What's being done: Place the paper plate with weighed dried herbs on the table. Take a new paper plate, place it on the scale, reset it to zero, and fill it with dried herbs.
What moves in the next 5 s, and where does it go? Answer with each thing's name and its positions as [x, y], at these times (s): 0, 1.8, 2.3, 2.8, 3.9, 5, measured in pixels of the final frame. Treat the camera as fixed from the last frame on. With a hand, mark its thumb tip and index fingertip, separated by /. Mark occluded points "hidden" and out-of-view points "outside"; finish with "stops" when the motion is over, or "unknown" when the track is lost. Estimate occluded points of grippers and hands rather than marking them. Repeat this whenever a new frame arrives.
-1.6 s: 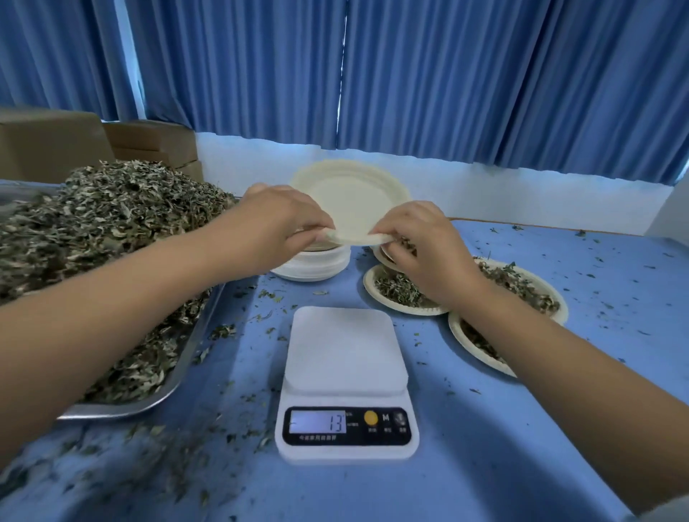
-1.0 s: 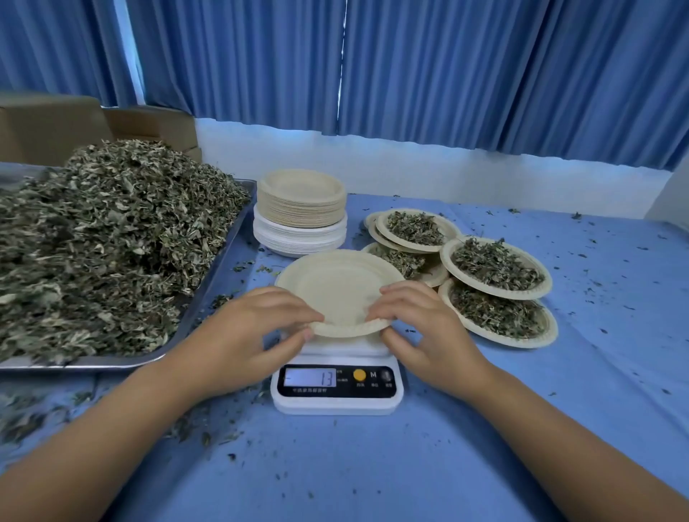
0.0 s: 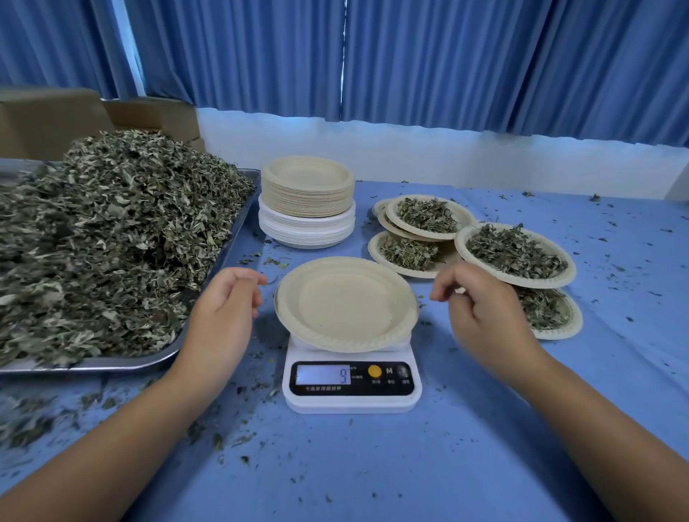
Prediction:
clump of dried herbs: hidden hidden [117, 330] [131, 280] [230, 194] [341, 302]
left hand: [246, 279]/[269, 282] [279, 310]/[268, 300] unknown
right hand: [459, 300]/[435, 301] [142, 298]/[124, 279] [107, 347]/[67, 323] [124, 296]/[120, 275] [212, 205]/[223, 202] [338, 260]/[338, 253]

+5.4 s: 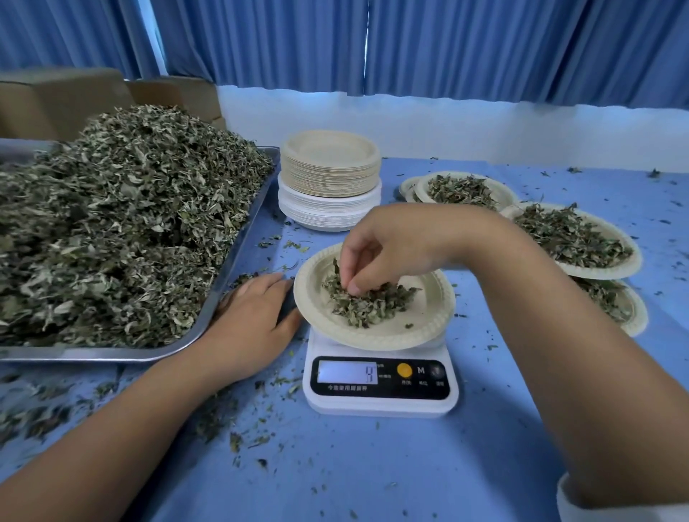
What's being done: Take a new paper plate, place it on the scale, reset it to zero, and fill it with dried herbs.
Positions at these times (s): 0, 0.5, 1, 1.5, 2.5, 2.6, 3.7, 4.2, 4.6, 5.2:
pinch of dried herbs: hidden hidden hidden [175, 317] [298, 217] [334, 220] [394, 283] hidden hidden hidden
left hand: [306, 304]/[298, 269] [305, 305]/[297, 268] [307, 304]/[298, 284] [295, 307]/[288, 288] [305, 302]/[295, 275] [306, 301]/[295, 273] [306, 304]/[304, 271] [308, 304]/[301, 269] [305, 301]/[292, 299] [300, 301]/[292, 295]
right hand: [347, 290]/[343, 289] [343, 266]/[341, 269] [285, 250]/[280, 255] [176, 334]/[158, 314] [296, 229]/[288, 212] [326, 230]/[320, 216] [380, 265]/[374, 268] [351, 243]/[343, 248] [197, 260]/[183, 258] [176, 291]/[169, 267]

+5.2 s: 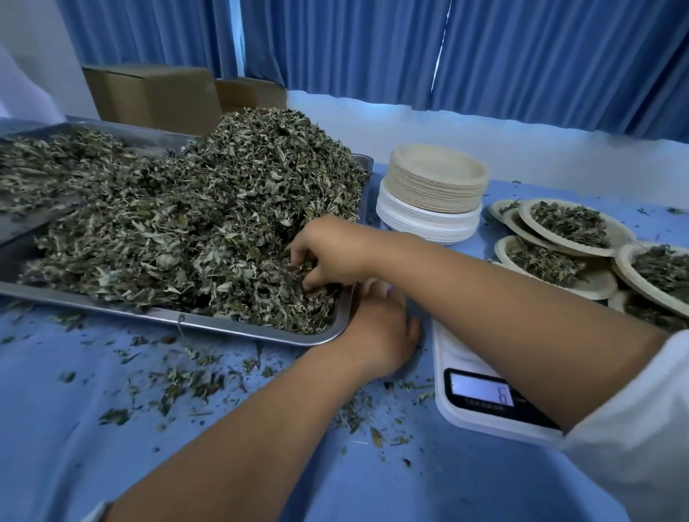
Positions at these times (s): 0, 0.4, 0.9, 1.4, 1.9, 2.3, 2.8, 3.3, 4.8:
beige paper plate: [492, 318] [492, 318] [492, 318] [492, 318] [492, 318] [492, 318] [492, 318] [492, 318] [506, 310]
pinch of dried herbs: [304, 273] [309, 251] [317, 239] [325, 222] [494, 255] [526, 286] [527, 299] hidden hidden
left hand: [412, 309]/[396, 302] [415, 309]/[396, 293] [416, 308]/[399, 298] [416, 309]/[399, 297] [418, 310]/[403, 278] [420, 313]/[407, 277] [421, 314]/[410, 277] [421, 314]/[409, 278] [437, 278]/[440, 270]
right hand: [301, 283]/[292, 259] [296, 241]/[300, 236] [308, 223]/[318, 232] [320, 199]/[329, 214] [490, 239]/[490, 244] [519, 275]/[533, 279] [511, 268]/[515, 266] [496, 284]/[498, 286] [563, 284]/[565, 284]

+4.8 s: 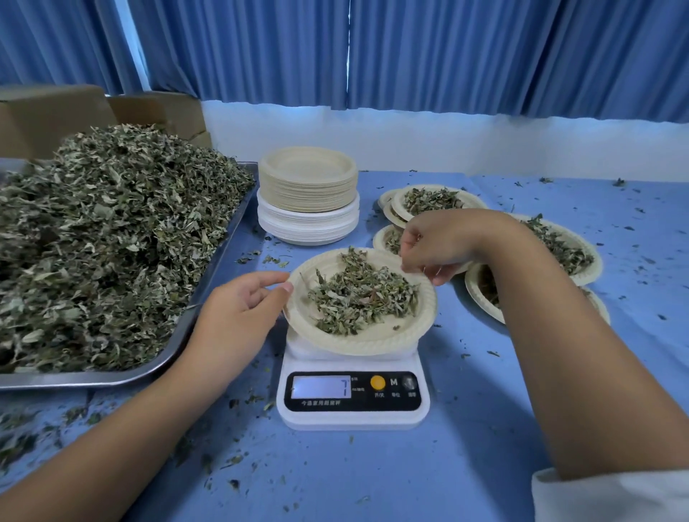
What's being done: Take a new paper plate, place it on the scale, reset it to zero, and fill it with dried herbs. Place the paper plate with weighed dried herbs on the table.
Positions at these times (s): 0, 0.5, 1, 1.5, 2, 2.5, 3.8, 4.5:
beige paper plate: [360, 301] [466, 215] [491, 214] stops
beige paper plate: [308, 166] [308, 166] [308, 166] [308, 166] [308, 166] [305, 164] [348, 303] [347, 301]
left hand: [286, 282]/[293, 272] [404, 212]/[411, 211] [434, 198]/[442, 195] [433, 188]/[444, 182] [309, 150]/[319, 145] [290, 170]/[294, 188] [303, 338]/[328, 331] [265, 306]/[277, 309]
right hand: [412, 267]/[412, 267] [521, 204]/[517, 204] [550, 217]/[563, 216] [524, 174]/[524, 164] [334, 178]/[328, 163] [318, 177]/[313, 185] [426, 328]/[391, 325] [466, 307]/[440, 320]

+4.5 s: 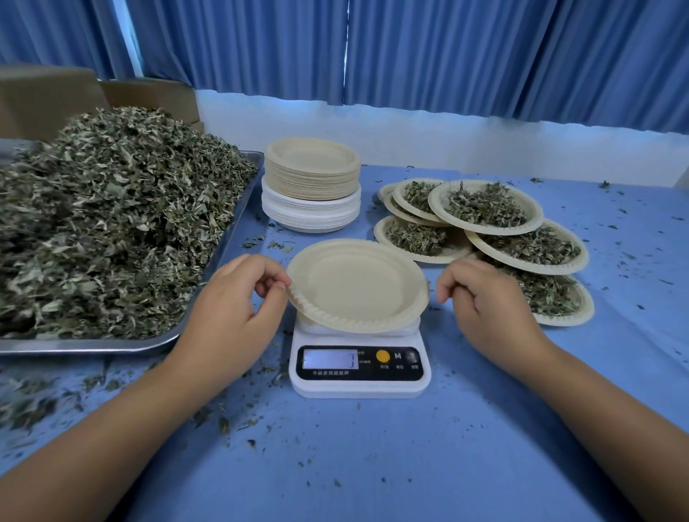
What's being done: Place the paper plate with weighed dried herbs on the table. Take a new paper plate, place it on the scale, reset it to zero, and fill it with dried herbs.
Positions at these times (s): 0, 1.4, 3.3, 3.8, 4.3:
clump of dried herbs: hidden hidden [120, 287] [117, 235] [131, 214]
left hand: [277, 284]/[289, 286] [287, 310]/[281, 326] unknown
right hand: [464, 291]/[441, 301] [448, 337]/[408, 350] [121, 296]/[116, 271] [116, 242]/[129, 228] [129, 226]/[141, 210]

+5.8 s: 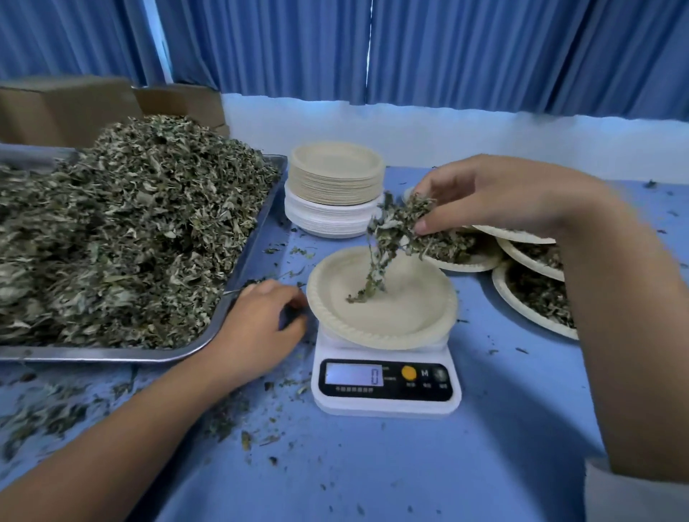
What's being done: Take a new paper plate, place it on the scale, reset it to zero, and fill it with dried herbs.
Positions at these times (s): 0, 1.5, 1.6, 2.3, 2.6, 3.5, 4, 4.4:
clump of dried herbs: [396, 231] [380, 294] [380, 294] [380, 294] [380, 294] hidden hidden hidden
left hand: [307, 307]/[312, 297] [308, 311]/[313, 296] [309, 312]/[313, 296] [308, 310]/[312, 298] [309, 312]/[312, 299] [307, 309]/[306, 290] [305, 308]/[305, 300] [305, 310]/[298, 308]
right hand: [411, 232]/[416, 221] [371, 269]/[381, 263] [370, 266]/[380, 261] [360, 248]/[373, 252] [356, 246]/[361, 253] [187, 316]/[175, 282] [173, 294]/[174, 272] [172, 275]/[178, 259]

